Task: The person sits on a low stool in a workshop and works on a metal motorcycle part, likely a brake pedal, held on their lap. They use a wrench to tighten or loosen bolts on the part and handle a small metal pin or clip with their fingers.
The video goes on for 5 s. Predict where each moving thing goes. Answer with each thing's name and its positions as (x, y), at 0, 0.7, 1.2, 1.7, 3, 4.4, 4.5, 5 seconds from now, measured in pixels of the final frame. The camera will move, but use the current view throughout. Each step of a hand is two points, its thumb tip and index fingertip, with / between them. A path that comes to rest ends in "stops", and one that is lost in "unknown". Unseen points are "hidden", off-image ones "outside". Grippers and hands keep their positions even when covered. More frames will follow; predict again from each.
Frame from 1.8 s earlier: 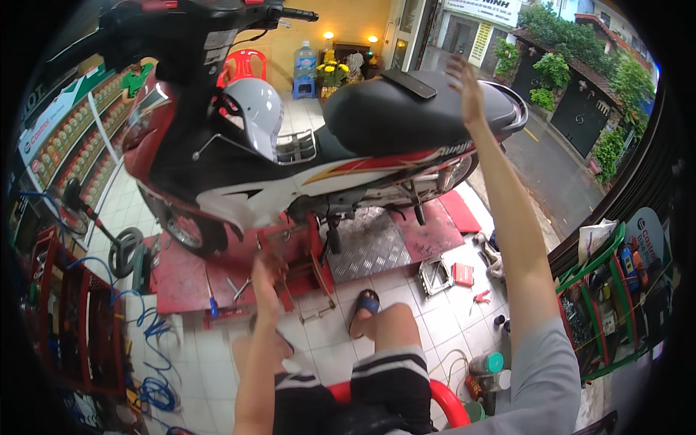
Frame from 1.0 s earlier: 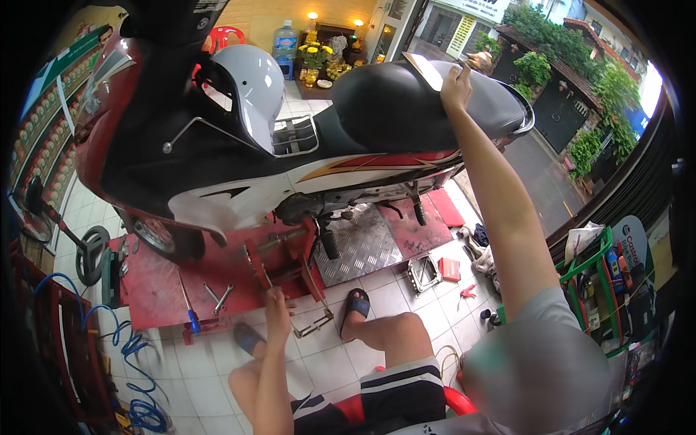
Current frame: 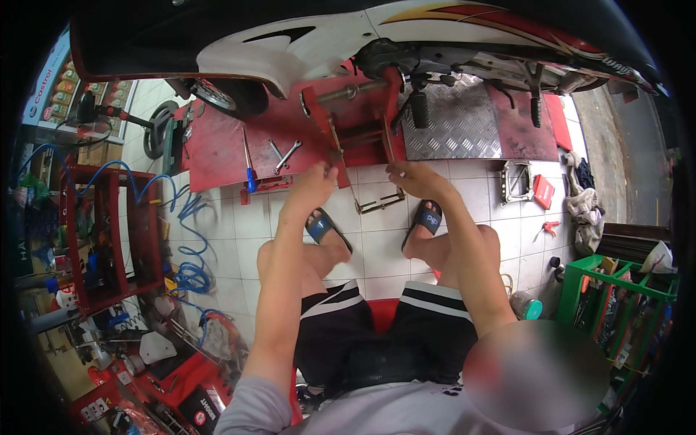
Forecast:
brass-coloured metal bracket with long arms: (380, 202) (380, 202) (380, 202) (380, 202) (380, 202) (386, 215) (383, 207) (366, 197)
left hand: (333, 170)/(326, 173) (318, 127)/(320, 127) (315, 131)/(318, 123) (317, 134)/(323, 122) (315, 131)/(316, 125) (324, 150)/(315, 149) (332, 162)/(329, 167) (341, 198)/(339, 189)
right hand: (391, 180)/(390, 173) (361, 162)/(361, 148) (347, 157)/(349, 140) (331, 156)/(338, 133) (353, 182)/(355, 166) (384, 215)/(383, 211) (386, 211)/(382, 204) (371, 202)/(367, 196)

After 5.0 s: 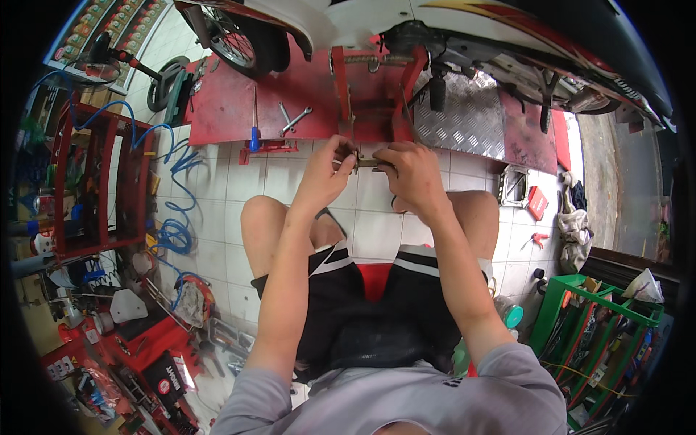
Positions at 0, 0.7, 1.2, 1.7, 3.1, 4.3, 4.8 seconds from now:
brass-coloured metal bracket with long arms: (377, 163) (379, 187) (378, 188) (381, 187) (393, 178) (393, 182) (391, 184)
left hand: (354, 157)/(353, 149) (353, 183)/(351, 170) (347, 180)/(345, 164) (352, 181)/(350, 160) (392, 179)/(386, 174) (387, 179)/(391, 177) (391, 177)/(386, 181)
right hand: (384, 166)/(380, 159) (383, 189)/(383, 182) (378, 192)/(367, 181) (381, 177)/(374, 173) (389, 159)/(393, 159) (389, 194)/(396, 183) (391, 195)/(399, 182)

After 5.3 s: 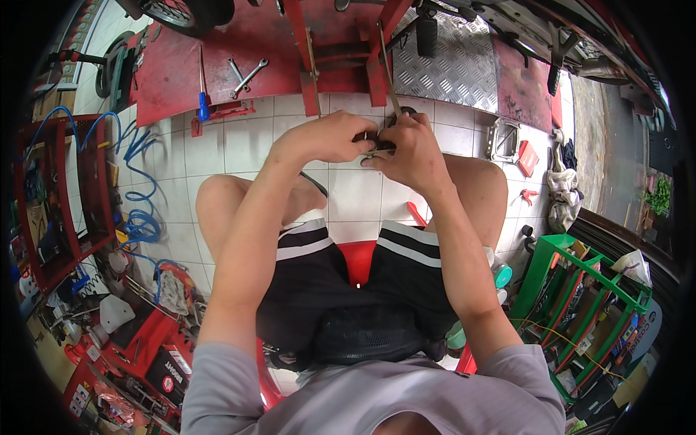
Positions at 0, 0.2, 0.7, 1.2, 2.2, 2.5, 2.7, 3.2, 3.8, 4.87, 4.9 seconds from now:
left hand: (373, 144)/(366, 142) (371, 145)/(366, 141) (369, 145)/(366, 141) (376, 143)/(375, 138) (368, 141)/(364, 141) (373, 133)/(365, 139) (352, 90)/(350, 97) (269, 81)/(274, 83) (326, 69)/(319, 70) (361, 149)/(367, 137) (360, 148)/(366, 136)
right hand: (371, 163)/(380, 143) (375, 164)/(385, 144) (371, 162)/(382, 142) (371, 163)/(383, 142) (373, 164)/(387, 142) (373, 162)/(391, 143) (373, 163)/(391, 143) (369, 166)/(384, 145) (374, 159)/(389, 142) (380, 148)/(386, 143) (380, 148)/(386, 143)

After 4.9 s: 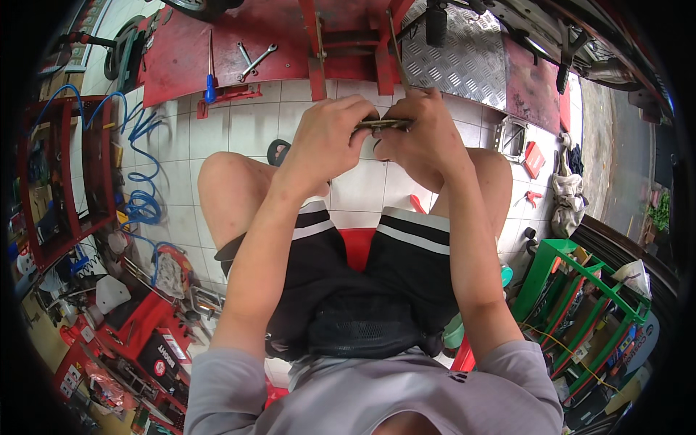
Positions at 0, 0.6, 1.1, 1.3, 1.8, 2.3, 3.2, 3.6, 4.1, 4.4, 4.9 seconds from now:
brass-coloured metal bracket with long arms: (372, 125) (380, 116) (392, 129) (390, 125) (396, 126) (397, 136) (405, 134) stops
left hand: (365, 130)/(371, 118) (367, 126)/(375, 110) (369, 131)/(376, 123) (371, 131)/(373, 123) (381, 139)/(386, 129) (379, 143)/(387, 130) (385, 141)/(393, 133) stops
right hand: (385, 131)/(391, 127) (393, 129)/(392, 112) (424, 112)/(430, 78) unknown

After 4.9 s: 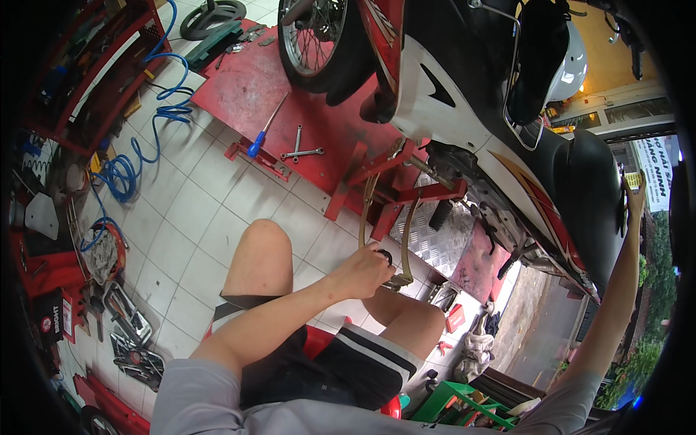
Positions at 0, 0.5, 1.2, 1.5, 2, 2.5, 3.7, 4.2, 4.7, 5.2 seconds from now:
black smartphone: (629, 196) (625, 195) (624, 216) hidden hidden hidden hidden hidden hidden hidden
brass-coloured metal bracket with long arms: (391, 281) (391, 278) (393, 277) (389, 269) (383, 258) (367, 270) (395, 257) stops
left hand: (374, 278)/(380, 276) (374, 278)/(378, 276) (377, 278)/(385, 273) (378, 268)/(386, 264) (376, 262)/(380, 256) (365, 265)/(365, 261) (384, 260)/(396, 259) (386, 254)/(389, 255) stops
right hand: (624, 176)/(640, 168) (621, 172)/(636, 166) (441, 258)/(446, 250) (394, 277)/(406, 262) (383, 272)/(387, 261) (373, 275)/(376, 269) (388, 266)/(396, 252) stops

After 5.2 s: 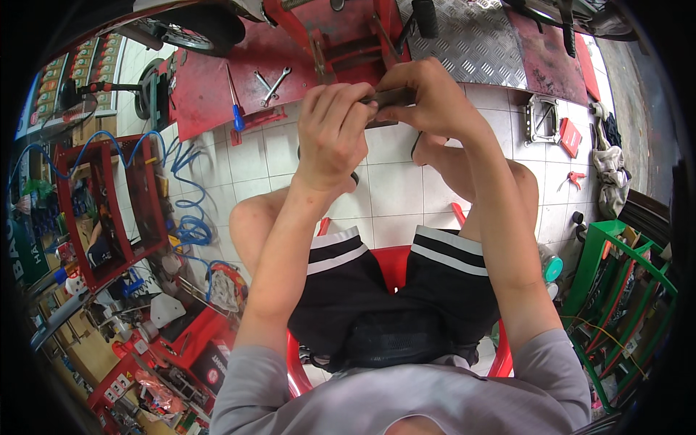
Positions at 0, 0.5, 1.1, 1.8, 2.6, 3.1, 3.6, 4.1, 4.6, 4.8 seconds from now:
brass-coloured metal bracket with long arms: (376, 100) (376, 102) (354, 116) (342, 149) (339, 145) stops
left hand: (368, 109)/(366, 110) (369, 113)/(362, 112) (363, 131)/(354, 135) (348, 156)/(348, 157) (342, 153)/(349, 159) (338, 152)/(346, 153) (348, 151)/(349, 155) (346, 146)/(352, 148) (343, 149)/(351, 152) (341, 147)/(347, 152)
right hand: (383, 116)/(378, 92) (387, 115)/(381, 94) (374, 123)/(370, 107) (360, 151)/(358, 143) (362, 148)/(358, 139) (361, 147)/(357, 137) (364, 146)/(361, 136) (364, 144)/(362, 135) (363, 143)/(357, 132) (361, 143)/(356, 132)

